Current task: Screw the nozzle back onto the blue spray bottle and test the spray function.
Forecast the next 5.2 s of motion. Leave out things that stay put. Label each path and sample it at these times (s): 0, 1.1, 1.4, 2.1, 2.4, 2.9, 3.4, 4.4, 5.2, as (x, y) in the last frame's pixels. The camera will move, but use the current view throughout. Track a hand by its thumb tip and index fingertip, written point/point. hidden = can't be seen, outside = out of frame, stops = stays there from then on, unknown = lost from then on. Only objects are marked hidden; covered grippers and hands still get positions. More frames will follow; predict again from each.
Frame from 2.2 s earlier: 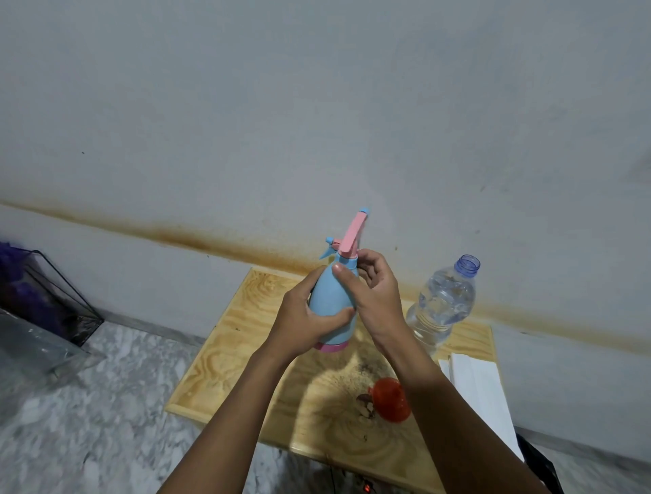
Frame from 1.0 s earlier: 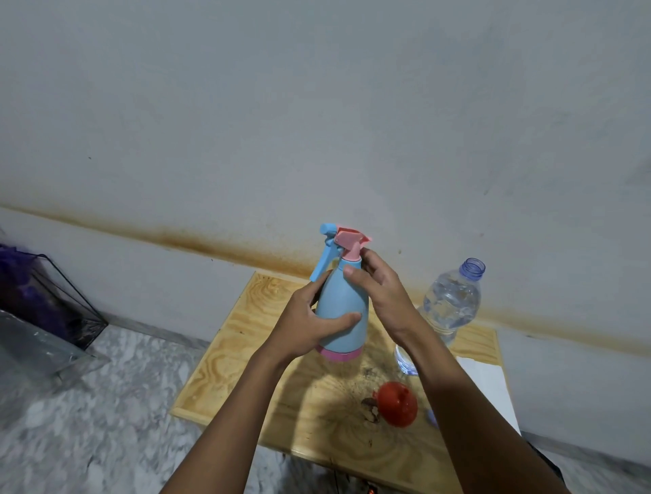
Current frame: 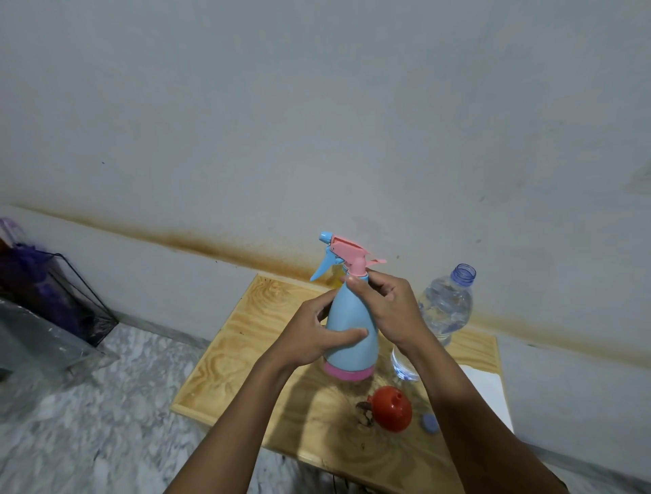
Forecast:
blue spray bottle: (352, 328) (328, 349) (321, 355) (318, 362) (322, 363) (320, 360) (321, 362) (283, 287) (289, 272)
pink spray nozzle with pink collar: (348, 252) (312, 288) (293, 300) (288, 308) (293, 307) (291, 304) (291, 307) (279, 251) (287, 247)
left hand: (364, 327)/(361, 292) (293, 334)/(281, 327) (278, 349)/(254, 337) (278, 353)/(255, 334) (278, 353)/(254, 335) (278, 353)/(254, 335) (278, 354)/(254, 336) (297, 297)/(281, 283) (301, 283)/(283, 267)
right hand: (347, 276)/(346, 287) (305, 296)/(299, 302) (291, 311)/(289, 323) (283, 319)/(280, 327) (286, 317)/(285, 330) (284, 314)/(281, 327) (286, 317)/(283, 328) (317, 271)/(323, 267) (339, 273)/(349, 268)

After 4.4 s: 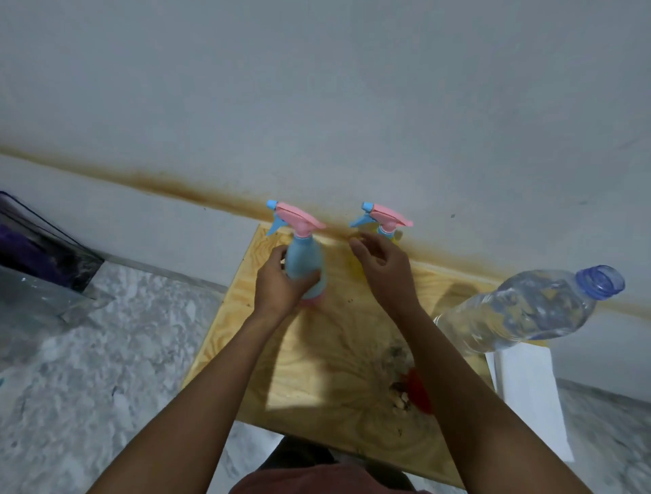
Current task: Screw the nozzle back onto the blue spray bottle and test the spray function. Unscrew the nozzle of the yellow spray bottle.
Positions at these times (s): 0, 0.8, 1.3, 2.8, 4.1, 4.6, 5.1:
blue spray bottle: (304, 265) (305, 236) stops
pink spray nozzle with pink collar: (296, 217) (302, 203) stops
yellow spray bottle: (359, 260) (367, 258) (358, 280) (375, 289) (358, 267) (351, 284) (332, 316)
pink spray nozzle with blue collar: (386, 217) (383, 221) (387, 223) (414, 201) (410, 167) (478, 141) (495, 216)
left hand: (320, 272)/(296, 252) (320, 245)/(294, 222) (378, 307)/(351, 257) (393, 293)/(377, 250) (381, 283)/(355, 238) (369, 301)/(341, 259) (352, 335)/(325, 300)
right hand: (351, 244)/(356, 235) (372, 237)/(384, 228) (370, 250)/(379, 243) (401, 221)/(404, 211) (394, 203)/(395, 189) (439, 183)/(450, 165) (464, 231)/(458, 223)

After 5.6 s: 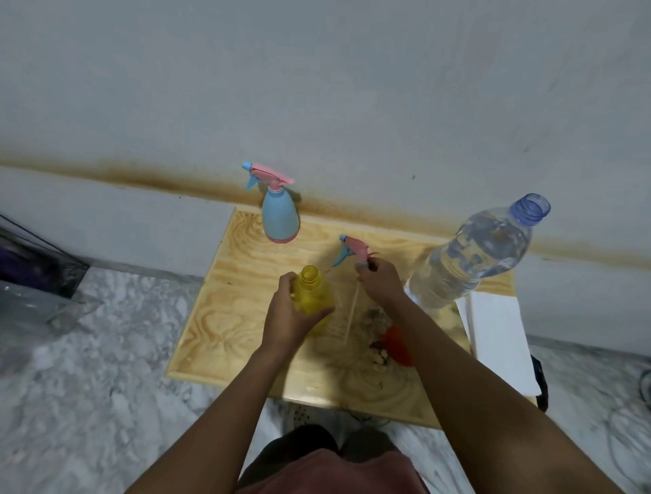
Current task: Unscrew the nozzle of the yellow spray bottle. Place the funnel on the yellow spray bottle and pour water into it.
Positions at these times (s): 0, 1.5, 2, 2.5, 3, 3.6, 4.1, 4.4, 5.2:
yellow spray bottle: (311, 294) (325, 299) (324, 305) stops
pink spray nozzle with blue collar: (356, 250) (362, 281) stops
red-orange funnel: (398, 346) (412, 347) (392, 277) (336, 260) (330, 275) (332, 282) (336, 284) (342, 283) (335, 278)
clear plastic water bottle: (473, 255) (473, 255) (473, 255) (473, 255) (473, 255) (473, 255) (473, 255) (477, 265) (471, 273)
left hand: (335, 308)/(301, 277) (340, 302)/(323, 277) (331, 269)/(311, 239) (310, 239)/(306, 257) (301, 257)/(307, 283) (301, 262)/(307, 266) (303, 256)/(315, 262) (305, 258)/(318, 267) (299, 263)/(304, 261)
right hand: (359, 263)/(356, 272) (411, 335)/(417, 329) (407, 257)/(407, 248) (363, 235)/(357, 235) (355, 254)/(348, 253) (357, 261)/(345, 269) (463, 277)/(519, 267) (462, 254)/(518, 228) (460, 257)/(502, 223)

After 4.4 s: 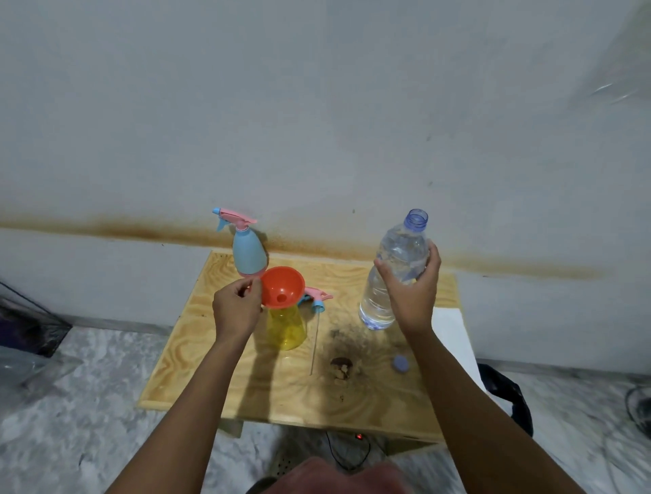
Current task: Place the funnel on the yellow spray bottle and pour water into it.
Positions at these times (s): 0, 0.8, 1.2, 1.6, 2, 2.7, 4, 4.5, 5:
clear plastic water bottle: (396, 271) (393, 276) (361, 305) (349, 336) (354, 352) (359, 363) (370, 361) stops
right hand: (377, 261)/(423, 240) (378, 264)/(409, 236) (345, 284)/(355, 244) (327, 311)/(324, 271) (319, 316)/(314, 290) (315, 318)/(311, 306) (324, 315)/(322, 308) stops

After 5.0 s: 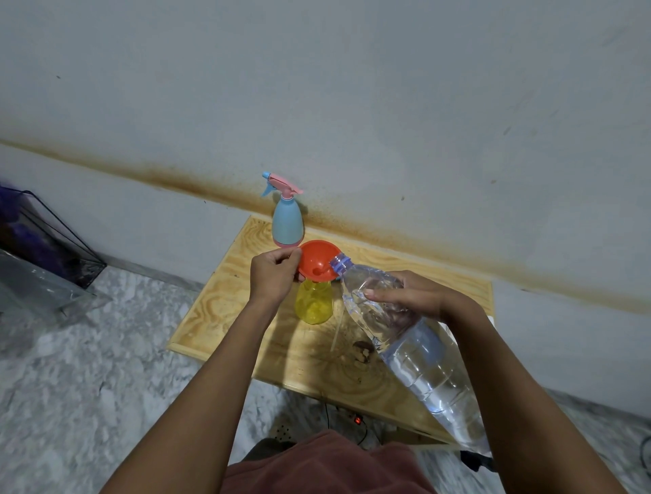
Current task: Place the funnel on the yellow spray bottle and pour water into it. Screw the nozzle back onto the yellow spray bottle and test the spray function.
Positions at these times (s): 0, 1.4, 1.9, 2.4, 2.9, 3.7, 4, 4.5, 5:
red-orange funnel: (318, 261) (320, 260) (320, 258) (322, 258) (321, 259) (327, 253) (327, 255) (367, 287) (377, 317)
clear plastic water bottle: (411, 349) (396, 317) (412, 259) (426, 253) (430, 258) (435, 251) stops
left hand: (298, 250)/(306, 252) (299, 250)/(306, 255) (300, 248)/(305, 252) (303, 249)/(309, 255) (302, 248)/(308, 255) (289, 258)/(294, 247) (322, 289)/(320, 269) stops
right hand: (364, 294)/(361, 290) (375, 279)/(372, 248) (412, 235)/(443, 216) (426, 230)/(467, 219) (417, 247)/(463, 244) (350, 254)/(349, 255) (350, 255)/(349, 253) (386, 301)/(388, 298) (392, 338)/(392, 338)

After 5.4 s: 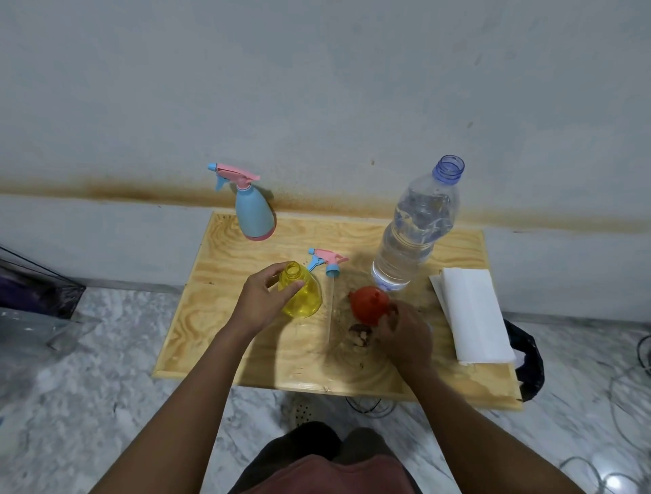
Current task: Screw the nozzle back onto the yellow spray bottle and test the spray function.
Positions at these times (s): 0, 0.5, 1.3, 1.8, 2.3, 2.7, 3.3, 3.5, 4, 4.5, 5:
yellow spray bottle: (300, 290) (296, 287) (265, 273) (265, 261) (253, 244) (250, 240) (250, 234) (246, 233) (246, 228) (250, 225) (257, 234)
pink spray nozzle with blue collar: (328, 258) (322, 256) (330, 143) (318, 94) (254, 152) (251, 160) (249, 145) (249, 135) (258, 131) (254, 136) (246, 134)
red-orange funnel: (369, 305) (363, 306) (351, 309) stops
left hand: (302, 284)/(296, 265) (312, 301)/(296, 268) (281, 284)/(263, 253) (282, 272)/(265, 233) (275, 247)/(260, 215) (276, 238)/(262, 204) (276, 234)/(258, 186) (275, 228)/(253, 175) (273, 221)/(253, 165) (275, 220)/(257, 172) (279, 226)/(267, 174)
right hand: (385, 314)/(385, 306) (324, 271)/(327, 261) (323, 167)/(323, 156) (303, 120)/(309, 105) (253, 176)/(244, 158) (249, 187)/(247, 166) (260, 166)/(246, 171) (245, 178)/(255, 165) (233, 177)/(251, 155) (248, 173)/(243, 162) (237, 168)/(243, 161)

